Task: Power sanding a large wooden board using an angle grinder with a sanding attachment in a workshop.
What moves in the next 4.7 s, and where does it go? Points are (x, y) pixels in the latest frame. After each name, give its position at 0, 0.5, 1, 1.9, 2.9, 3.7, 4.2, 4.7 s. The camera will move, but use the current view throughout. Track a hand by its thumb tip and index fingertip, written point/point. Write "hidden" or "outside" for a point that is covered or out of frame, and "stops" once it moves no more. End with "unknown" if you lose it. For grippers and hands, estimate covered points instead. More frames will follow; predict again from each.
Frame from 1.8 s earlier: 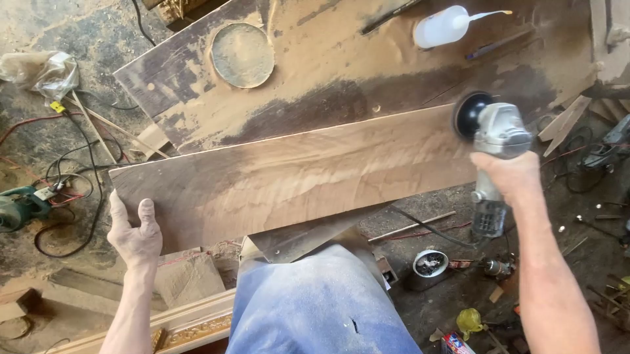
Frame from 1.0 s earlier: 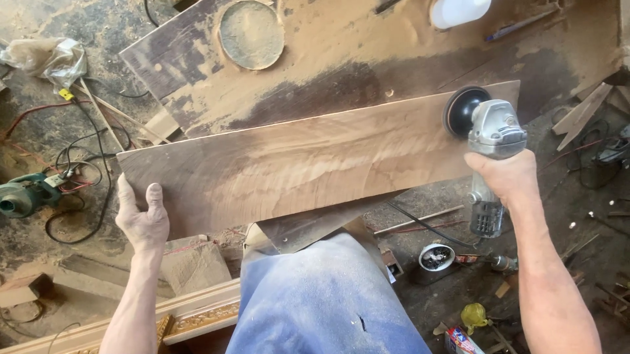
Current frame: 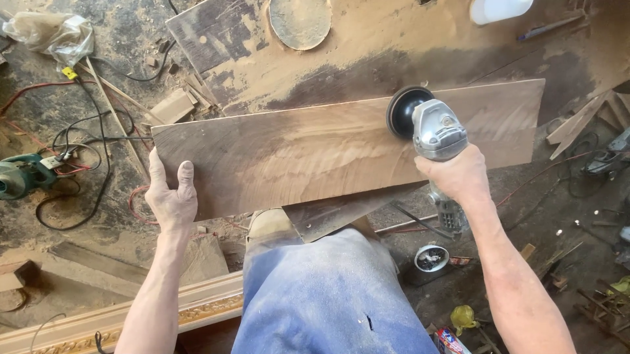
silver angle grinder with sanding disc: (438, 140) (394, 144) (451, 173) (497, 179) (508, 185) (443, 192) (489, 179) (536, 165)
left hand: (187, 163)/(155, 149) (189, 164)/(157, 151) (184, 166)/(148, 155) (178, 164)/(141, 156) (180, 169)/(145, 160) stops
right hand: (410, 161)/(436, 158) (368, 175)/(397, 163) (434, 199)/(446, 188) (475, 200)/(484, 196) (483, 202)/(491, 197) (424, 216)/(432, 209) (466, 198)/(472, 196) (509, 183)/(518, 177)

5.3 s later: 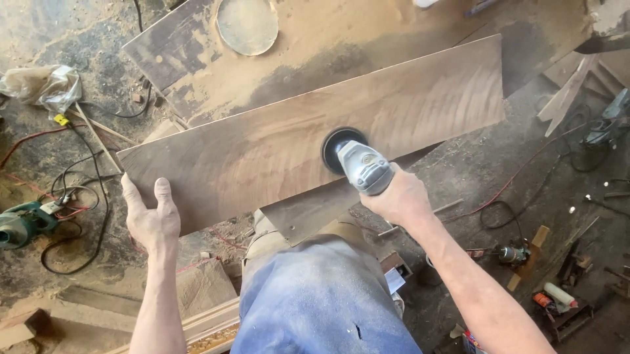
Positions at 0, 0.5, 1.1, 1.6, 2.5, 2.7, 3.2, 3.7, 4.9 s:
silver angle grinder with sanding disc: (365, 169) (522, 102) (419, 159) (348, 183) (367, 170) (438, 144) (517, 121) (395, 161) (521, 145)
long wooden board: (321, 137) (325, 138) (322, 133) (312, 138) (306, 140) (310, 143) (316, 145) (315, 138) (321, 143)
right hand: (357, 197)/(381, 181) (498, 127)/(509, 121) (389, 191)/(415, 185) (334, 216)/(359, 198) (347, 200)/(372, 187) (410, 169)/(429, 164) (494, 144)/(503, 136) (368, 194)/(395, 184) (498, 162)/(506, 161)

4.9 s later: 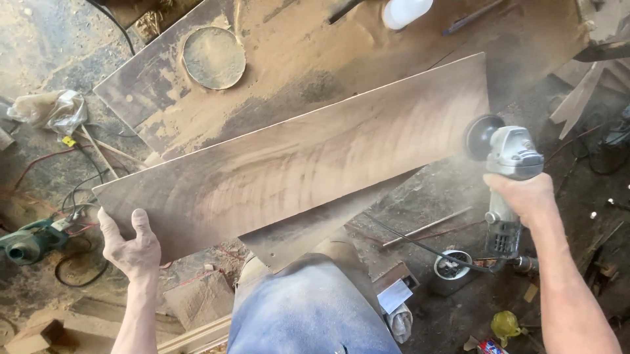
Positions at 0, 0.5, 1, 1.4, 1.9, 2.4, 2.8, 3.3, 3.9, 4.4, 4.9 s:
silver angle grinder with sanding disc: (511, 162) (483, 162) (435, 177) (401, 184) (372, 195) (326, 204) (344, 210) (448, 162) (508, 81) (373, 125) (247, 178)
long wooden board: (305, 162) (302, 161) (303, 159) (298, 158) (294, 158) (292, 159) (296, 160) (303, 158) (303, 163) (297, 166) (281, 169)
right hand: (487, 180)/(497, 178) (462, 186)/(469, 178) (402, 200)/(429, 191) (376, 210)/(402, 198) (352, 220)/(378, 205) (316, 235)/(340, 217) (335, 238)/(358, 224) (428, 188)/(440, 176) (485, 106)/(495, 99) (350, 160)/(378, 146) (241, 211)/(273, 185)

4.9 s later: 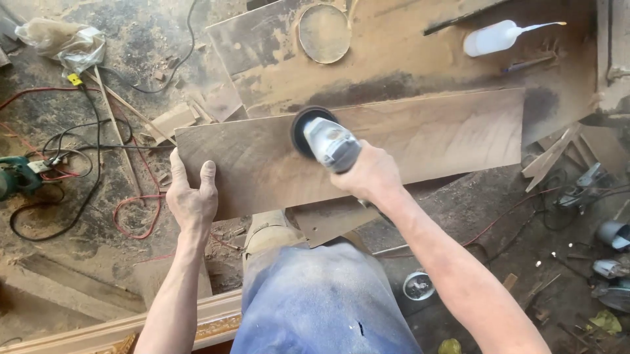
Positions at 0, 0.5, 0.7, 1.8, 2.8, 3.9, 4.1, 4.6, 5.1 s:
silver angle grinder with sanding disc: (333, 148) (423, 130) (458, 126) (540, 132) (338, 159) (538, 148) (501, 157) (388, 168) (426, 160)
left hand: (208, 161)/(175, 146) (210, 163)/(177, 148) (206, 168)/(175, 153) (202, 166)/(163, 157) (207, 166)/(174, 150) (201, 168)/(161, 158) (202, 167)/(165, 156) (205, 163)/(170, 148) (206, 163)/(173, 147)
right hand: (324, 176)/(349, 160) (403, 153)/(425, 150) (432, 148)/(451, 146) (519, 151)/(525, 143) (333, 184)/(358, 170) (512, 159)/(518, 160) (480, 173)/(485, 167) (361, 193)/(386, 184) (401, 182)/(420, 182)

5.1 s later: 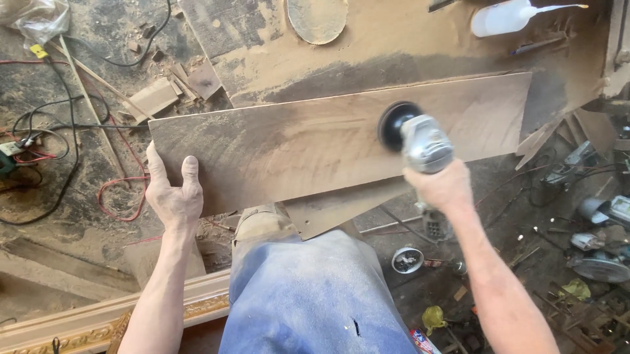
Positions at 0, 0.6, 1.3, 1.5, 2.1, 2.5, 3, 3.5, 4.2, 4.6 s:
silver angle grinder with sanding disc: (425, 152) (375, 168) (480, 152) (430, 167) (410, 174) (480, 155) (422, 189) (455, 195) (512, 175) (461, 197)
long wooden board: (343, 144) (340, 139) (333, 138) (335, 138) (332, 138) (335, 142) (330, 137) stops
left hand: (191, 155)/(152, 139) (193, 124)/(153, 104) (187, 92)/(150, 72) (190, 92)/(149, 72) stops
right hand: (398, 174)/(418, 175) (359, 200)/(385, 187) (463, 174)/(468, 170) (415, 194)/(431, 174) (399, 198)/(414, 180) (460, 177)/(465, 169) (404, 212)/(419, 197) (436, 211)/(444, 213) (491, 193)/(495, 184) (442, 214)/(446, 210)

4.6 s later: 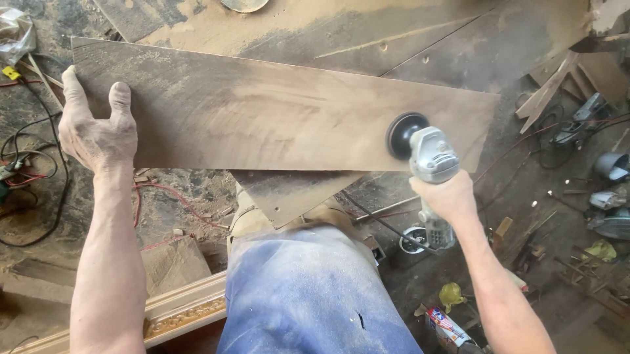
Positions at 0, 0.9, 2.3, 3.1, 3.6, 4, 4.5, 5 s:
silver angle grinder with sanding disc: (433, 163) (494, 168) (435, 145) (499, 107) (386, 110) (459, 105) (522, 109) (421, 118)
long wooden board: (283, 117) (294, 121) (303, 112) (315, 103) (295, 111) (297, 112) (312, 104) (298, 107)
left hand: (120, 82)/(69, 68) (118, 85)/(70, 68) (297, 85)/(290, 54) (299, 75)/(296, 53) (265, 73)/(271, 41) (291, 80)/(286, 54) (292, 72)/(292, 50) (285, 76)/(284, 45)
right hand: (413, 184)/(420, 180) (474, 185)/(480, 179) (409, 168)/(426, 164) (477, 129)/(481, 122) (362, 143)/(385, 133) (428, 132)/(441, 133) (500, 128)/(506, 121) (392, 144)/(413, 138)

